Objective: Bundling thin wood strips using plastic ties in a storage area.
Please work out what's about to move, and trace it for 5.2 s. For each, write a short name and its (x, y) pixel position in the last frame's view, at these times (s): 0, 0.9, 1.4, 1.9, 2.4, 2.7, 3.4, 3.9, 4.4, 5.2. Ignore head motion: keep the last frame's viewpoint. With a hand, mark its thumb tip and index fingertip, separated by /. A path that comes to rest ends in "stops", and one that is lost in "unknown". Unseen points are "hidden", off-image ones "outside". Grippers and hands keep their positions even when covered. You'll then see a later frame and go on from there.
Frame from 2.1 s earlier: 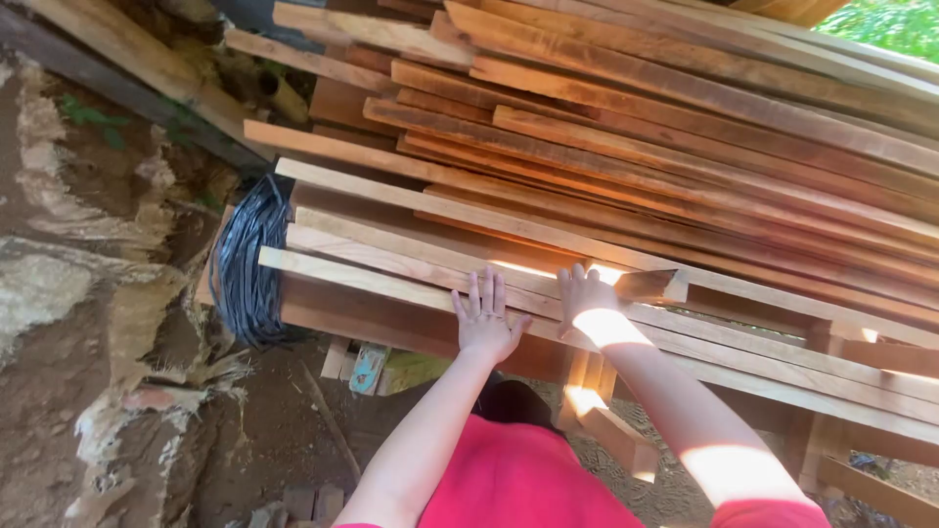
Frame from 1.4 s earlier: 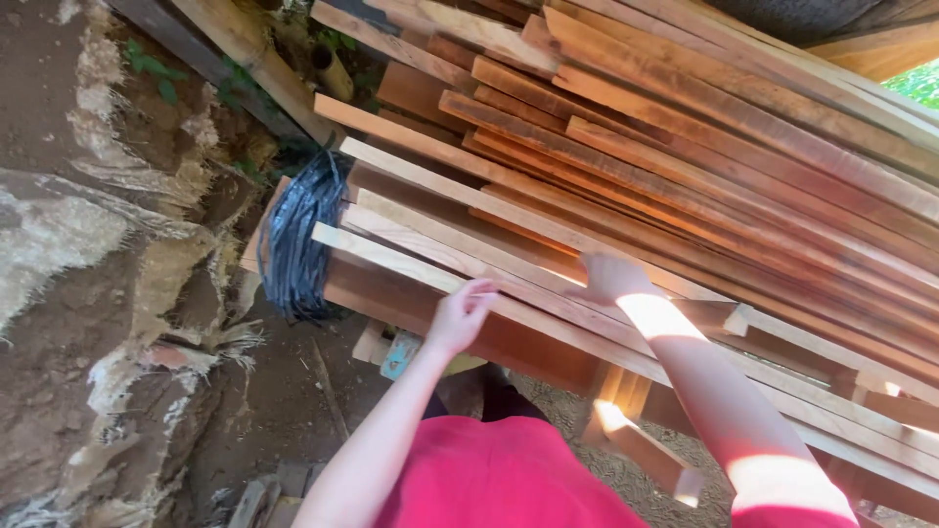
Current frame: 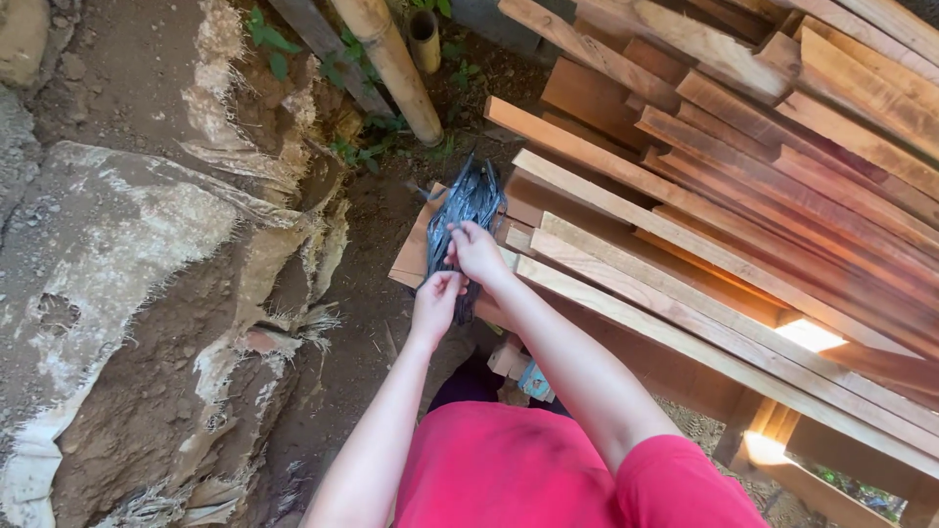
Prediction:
black plastic tie: (455, 249) (679, 284) (766, 330) (721, 344) (714, 362) (680, 357) (694, 363) (726, 358) (735, 363) (735, 338)
left hand: (458, 277)/(463, 278) (499, 285)/(500, 292) (627, 338)/(622, 336) (613, 350)/(649, 342) (621, 348)/(638, 338) (623, 374)/(627, 365) (648, 383)/(650, 379) (682, 395)/(686, 398) (710, 394)/(700, 427) (775, 327)/(733, 350)
right hand: (456, 229)/(447, 228) (674, 264)/(666, 265) (747, 301)/(738, 291) (700, 311)/(697, 307) (696, 340)/(700, 343) (729, 337)/(716, 331) (746, 337)/(739, 342) (761, 337)/(757, 349) (762, 329)/(742, 334) (756, 337)/(748, 351)

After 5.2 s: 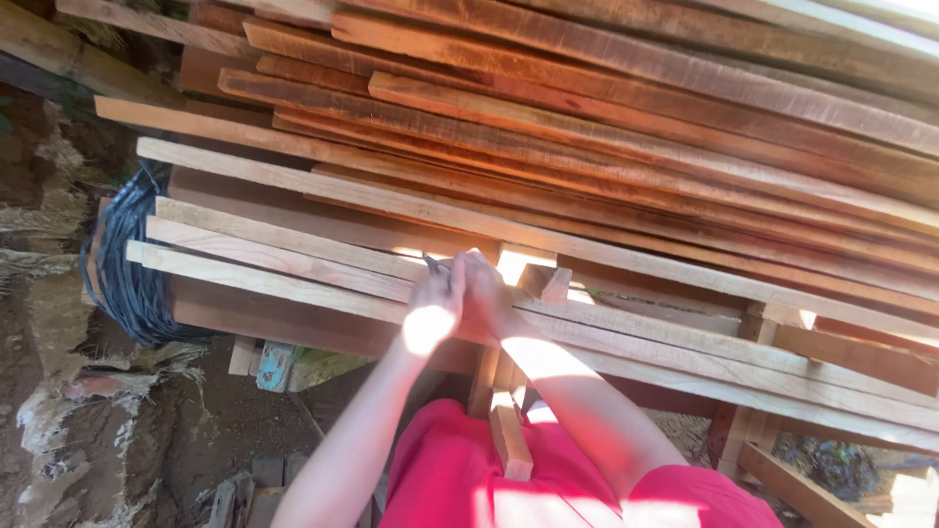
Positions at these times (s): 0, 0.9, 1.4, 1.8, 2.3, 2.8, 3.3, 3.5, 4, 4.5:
black plastic tie: (439, 276) (445, 269) (446, 275) (427, 274) (460, 274) (444, 266) stops
left hand: (465, 254)/(459, 286) (444, 280)/(420, 276) (437, 269)/(439, 262) (435, 297)/(441, 299) (459, 293)/(456, 290) (446, 275)/(447, 275) (453, 258)/(443, 263) (450, 250)/(446, 256) (440, 253)/(430, 234) (442, 261)/(447, 260)
right hand: (461, 269)/(453, 286) (442, 274)/(454, 293) (445, 275)/(446, 277) (461, 268)/(447, 259) (453, 249)/(448, 247) (462, 263)/(439, 261) (454, 267)/(448, 263) (452, 268)/(443, 262) (445, 266)/(441, 272) (445, 256)/(441, 266)

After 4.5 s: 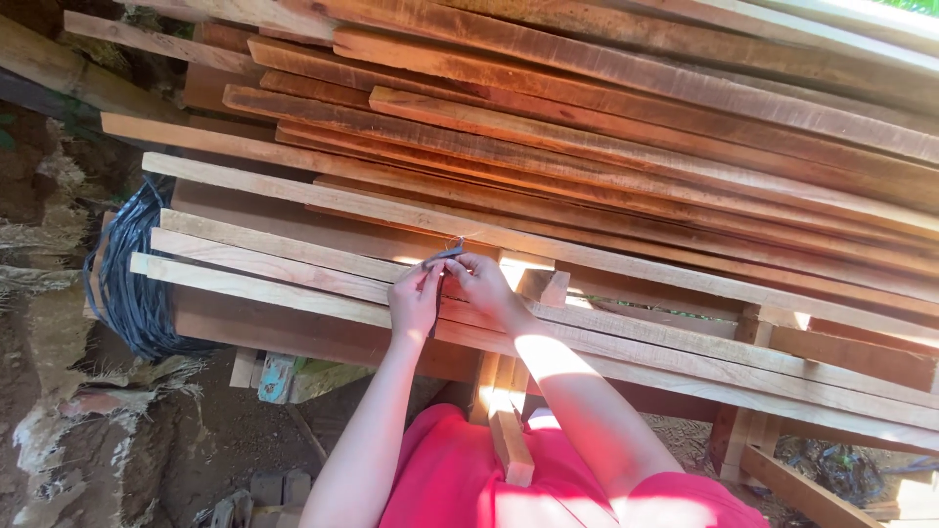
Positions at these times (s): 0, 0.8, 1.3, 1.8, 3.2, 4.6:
black plastic tie: (442, 271) (442, 282) (445, 279) (444, 279) (446, 279) (449, 290)
left hand: (440, 267)/(445, 265) (447, 272)/(443, 269) (446, 276)/(447, 271) (449, 276)/(449, 271) (439, 230)/(450, 264) (458, 304)/(456, 323)
right hand: (443, 262)/(439, 272) (448, 278)/(437, 259) (457, 281)/(450, 274) (456, 290)/(450, 289) (454, 249)/(469, 258) (454, 263)/(466, 273)

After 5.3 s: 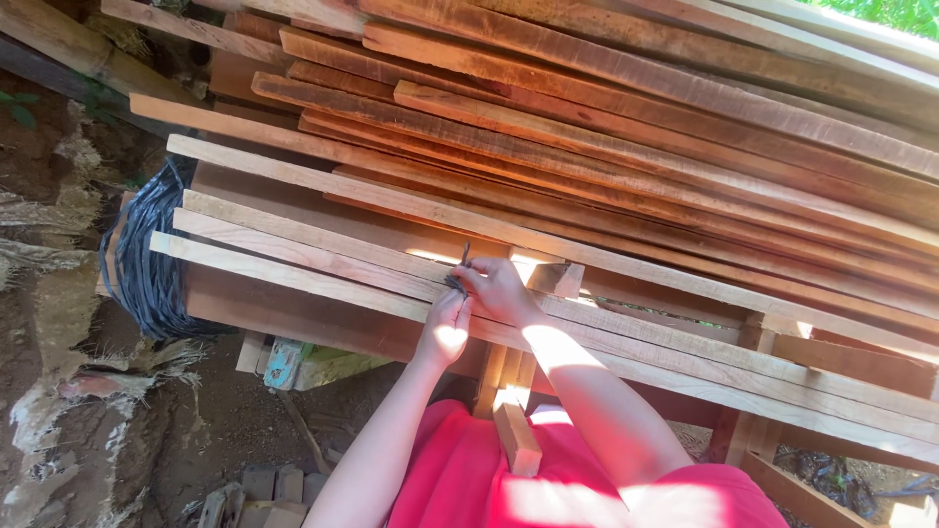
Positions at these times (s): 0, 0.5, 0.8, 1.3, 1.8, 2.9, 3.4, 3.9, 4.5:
black plastic tie: (459, 283) (454, 276) (453, 271) (445, 281) (451, 278) (452, 272) (449, 270) stops
left hand: (475, 296)/(467, 318) (453, 286)/(456, 311) (438, 220)/(447, 249) (453, 227)/(458, 252) (470, 301)/(466, 317) (471, 296)/(464, 313) (414, 237)/(432, 248) (465, 226)/(458, 236) (446, 266)/(441, 261)
right hand: (455, 270)/(453, 278) (455, 249)/(459, 262) (453, 253)/(460, 265) (448, 257)/(462, 263) (455, 259)/(460, 263) (451, 258)/(447, 264) (449, 255)/(455, 251) (444, 260)/(443, 265) (448, 258)/(445, 272)

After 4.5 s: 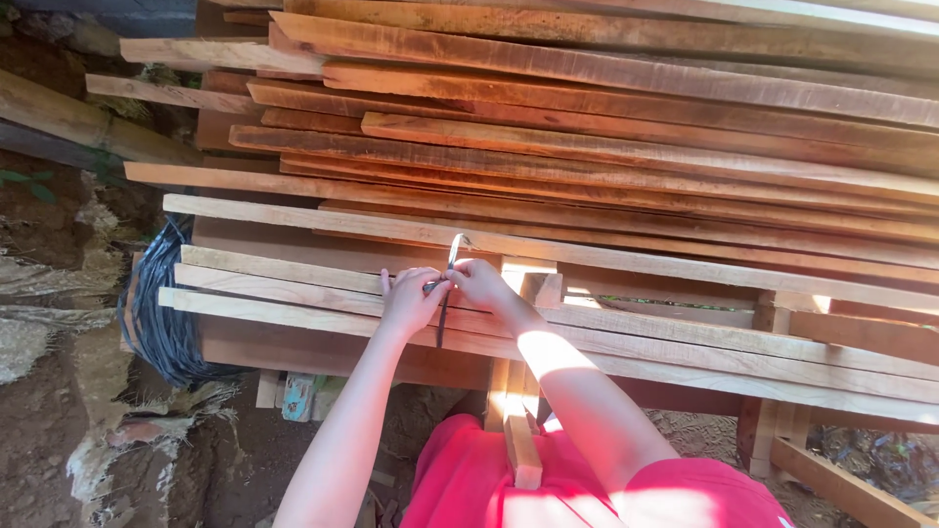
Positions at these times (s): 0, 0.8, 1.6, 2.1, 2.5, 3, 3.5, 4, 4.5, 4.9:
bundle of pale wood strips: (587, 337) (587, 337) (587, 337) (587, 337) (587, 337) (587, 337) (587, 337) (587, 337) (605, 336) (610, 329)
black plastic tie: (446, 290) (447, 286) (450, 288) (449, 286) (455, 288) (458, 286) (457, 285) (460, 285) stops
left hand: (448, 285)/(444, 280) (446, 278)/(445, 277) (453, 273)/(445, 278) (449, 266)/(440, 276) (448, 257)/(443, 266) (456, 254)/(447, 262) (461, 255)/(456, 260) (457, 257)/(450, 265) (478, 289)/(461, 267) (512, 356)/(477, 285)
right hand: (449, 276)/(448, 290) (454, 285)/(444, 272) (446, 296)/(451, 285) (454, 280)/(466, 282) (459, 297)/(472, 301) (463, 289)/(469, 288) (469, 280)/(465, 281) (467, 293)/(465, 297) (522, 323)/(522, 322) (536, 354)/(562, 291)

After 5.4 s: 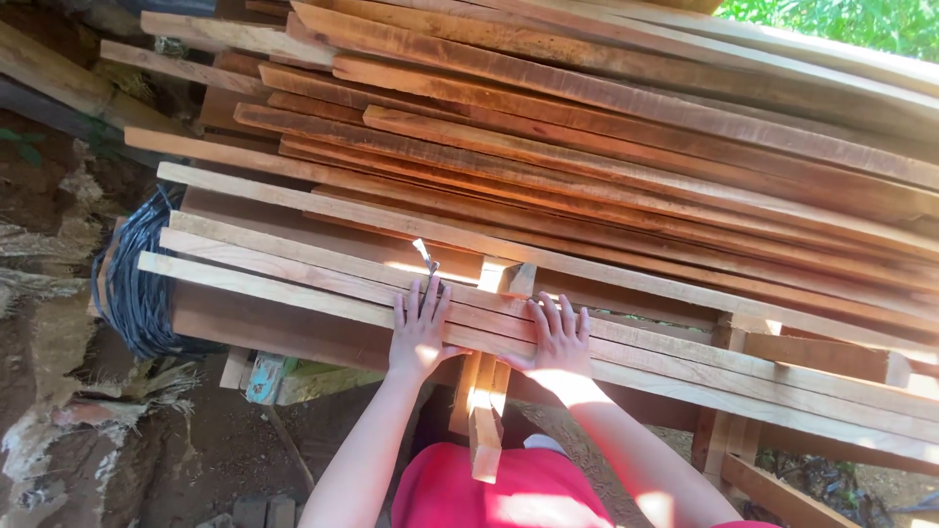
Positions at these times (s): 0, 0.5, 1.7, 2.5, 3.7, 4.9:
black plastic tie: hidden hidden hidden (363, 270) (609, 393) (588, 364)
left hand: (468, 353)/(449, 289) (446, 342)/(443, 305) (146, 297)/(143, 283) (302, 314)/(313, 306) (544, 372)/(542, 350) (595, 369)/(577, 375)
right hand: (499, 359)/(528, 301) (494, 343)/(508, 345) (160, 320)/(167, 317) (368, 216)/(361, 219) (614, 385)/(609, 384) (612, 384)/(601, 374)

